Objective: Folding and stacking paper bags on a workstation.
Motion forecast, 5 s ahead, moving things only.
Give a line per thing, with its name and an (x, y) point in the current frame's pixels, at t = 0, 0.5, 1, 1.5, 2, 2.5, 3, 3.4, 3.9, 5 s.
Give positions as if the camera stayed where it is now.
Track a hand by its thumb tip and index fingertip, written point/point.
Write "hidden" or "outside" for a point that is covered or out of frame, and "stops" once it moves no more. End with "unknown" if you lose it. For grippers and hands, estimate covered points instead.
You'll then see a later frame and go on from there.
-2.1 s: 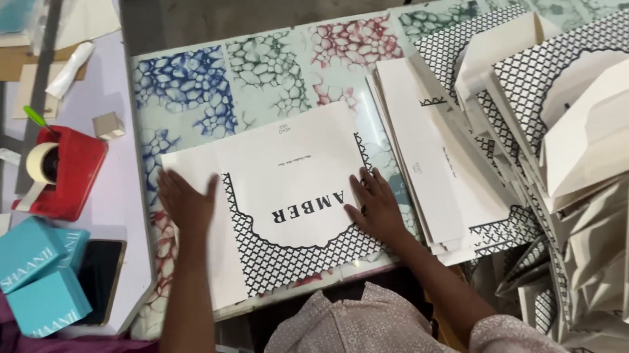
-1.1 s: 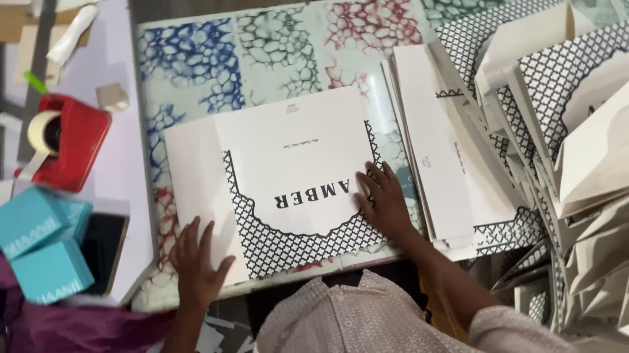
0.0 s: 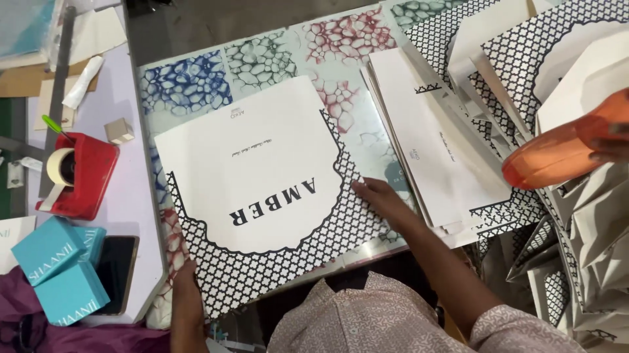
white AMBER paper bag with black lattice pattern: (272, 194) (278, 190) (282, 188) (230, 198) (231, 203) (246, 191) (275, 178) (277, 194) (281, 196) (290, 212)
orange plastic water bottle: (575, 145) (575, 145) (573, 160) (245, 236) outside outside outside stops
left hand: (207, 251)/(189, 237) (261, 236)/(233, 215) (258, 234)/(234, 215) (301, 261)/(264, 225) (63, 340)/outside (42, 336)/outside (228, 255)/(194, 240) (234, 256)/(222, 240) (258, 240)/(232, 219) (248, 164)/(226, 151)
right hand: (354, 185)/(350, 186) (370, 206)/(378, 188) (482, 179)/(519, 167) (326, 284)/(323, 230) (312, 240)/(323, 196) (330, 247)/(320, 224) (387, 202)/(374, 180) (368, 188)/(374, 173) (353, 204)/(345, 178) (298, 139)/(325, 110)

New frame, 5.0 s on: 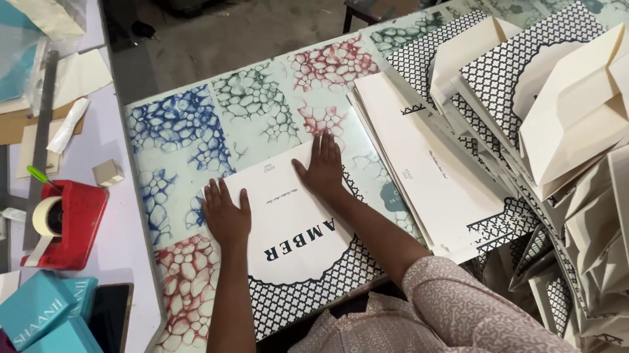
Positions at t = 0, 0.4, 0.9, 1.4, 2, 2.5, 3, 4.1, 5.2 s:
white AMBER paper bag with black lattice pattern: (290, 235) (292, 227) (289, 223) (320, 218) (300, 222) (297, 222) (305, 222) (300, 239) (290, 242)
left hand: (243, 190)/(220, 179) (236, 188)/(211, 180) (222, 230)/(204, 230) (268, 278)/(201, 260) (322, 214)/(303, 189) (297, 193)/(277, 171) (287, 192)/(285, 181) (305, 226)/(298, 211) (398, 283)/(363, 253)
right hand: (293, 161)/(318, 131) (326, 219)/(350, 184) (369, 221)/(372, 206) (380, 214)/(441, 162) (363, 208)/(371, 187) (368, 206)/(370, 185) (347, 191)/(341, 194) (319, 287)/(304, 269) (356, 285)/(357, 278)

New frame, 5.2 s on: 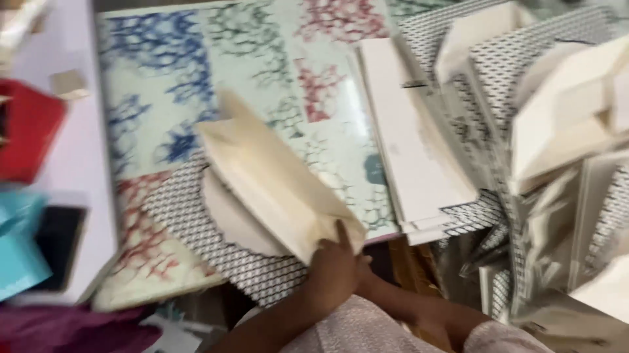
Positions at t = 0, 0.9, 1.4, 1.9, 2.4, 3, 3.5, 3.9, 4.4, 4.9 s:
white AMBER paper bag with black lattice pattern: (260, 201) (269, 170) (277, 164) (270, 153) (268, 148) (274, 153) (271, 220) (289, 232) (286, 226) (292, 218)
left hand: (364, 254)/(334, 222) (332, 254)/(340, 221) (308, 237)/(313, 216) (296, 182)/(287, 157) (309, 181)/(292, 160) (296, 191)/(284, 171) (237, 153)/(244, 122) (276, 144)/(280, 142) (257, 151)/(259, 117) (277, 126)/(279, 131)
right hand: (321, 254)/(323, 247) (367, 214)/(360, 200) (333, 219)/(318, 191) (322, 187)/(322, 154) (311, 147)/(305, 130) (286, 193)/(288, 166) (287, 256)/(286, 223) (291, 135)/(290, 131) (286, 128)/(304, 132) (305, 126)/(287, 117)

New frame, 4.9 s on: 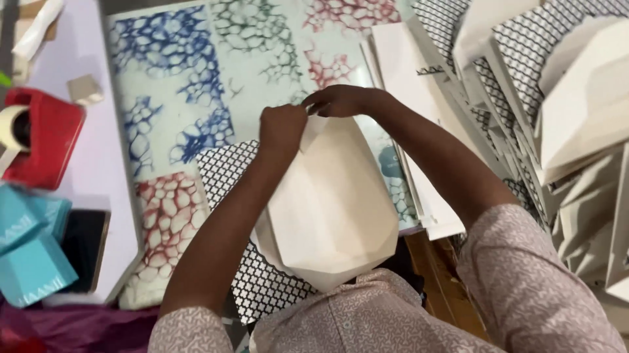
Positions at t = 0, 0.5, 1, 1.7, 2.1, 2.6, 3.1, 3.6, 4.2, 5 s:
white AMBER paper bag with black lattice pattern: (310, 211) (314, 209) (313, 206) (307, 232) (303, 231) (298, 252) (285, 275) (300, 289) (302, 329) (336, 318)
left hand: (292, 117)/(294, 122) (295, 130)/(290, 123) (298, 129)/(286, 119) (314, 181)/(302, 146) (283, 155)/(273, 143) (281, 184)/(275, 172) (316, 227)/(310, 217) (322, 247)/(308, 247) (324, 288)/(294, 287) (337, 287)/(324, 277)
right hand: (321, 116)/(303, 107) (302, 97)/(325, 99) (326, 115)/(328, 108) (320, 165)/(317, 134) (312, 143)/(311, 129) (317, 190)/(327, 185) (331, 212)/(324, 176) (365, 212)/(360, 209) (355, 275)/(349, 250) (364, 290)/(359, 277)

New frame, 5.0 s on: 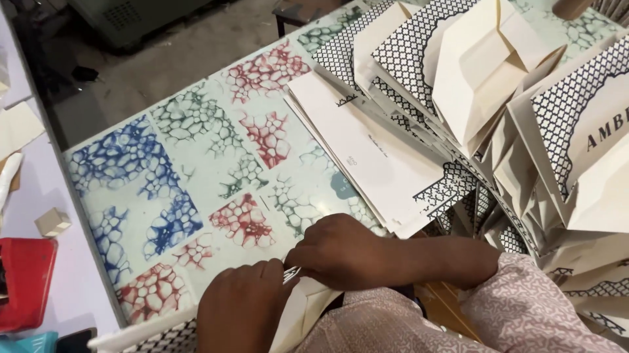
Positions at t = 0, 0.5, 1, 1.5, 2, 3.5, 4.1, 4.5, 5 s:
white AMBER paper bag with black lattice pattern: (290, 314) (279, 317) (266, 266) (270, 266) (257, 237) (246, 239) (247, 244) (244, 249) (252, 250)
left hand: (290, 288)/(275, 283) (277, 285)/(270, 272) (236, 196)/(232, 191) (254, 224)/(224, 211) (198, 224)/(189, 230) (166, 231)/(193, 236) (169, 222)/(195, 229) (230, 209)/(204, 195) (242, 202)/(215, 190)
right hand: (304, 279)/(296, 268) (280, 273)/(276, 260) (266, 176)/(267, 170) (296, 215)/(296, 184) (296, 258)/(279, 243) (309, 243)/(305, 231) (311, 253)/(314, 247) (299, 249)/(300, 231) (285, 244)/(269, 225)

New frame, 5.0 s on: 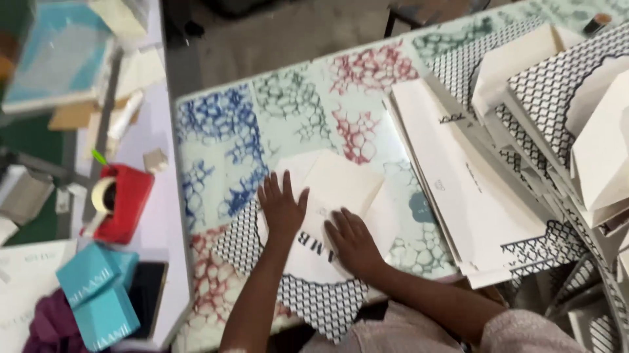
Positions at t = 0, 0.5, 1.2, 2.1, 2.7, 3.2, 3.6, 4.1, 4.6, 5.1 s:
white AMBER paper bag with black lattice pattern: (307, 240) (305, 242) (307, 245) (311, 245) (317, 253) (310, 252) (313, 254) (306, 256) (306, 250) (300, 260)
left hand: (307, 190)/(285, 172) (309, 190)/(288, 171) (308, 184)/(292, 173) (312, 182)/(293, 164) (310, 183)/(296, 168) (322, 190)/(302, 164) (319, 195)/(316, 171) (308, 187)/(305, 174) (307, 191)/(302, 170) (298, 192)/(298, 184)
right hand: (339, 244)/(330, 222) (319, 254)/(320, 232) (321, 254)/(320, 233) (339, 240)/(332, 224) (340, 245)/(334, 223) (338, 254)/(338, 229) (391, 243)/(400, 219) (351, 255)/(355, 212) (366, 246)/(350, 214) (320, 115)/(299, 119)

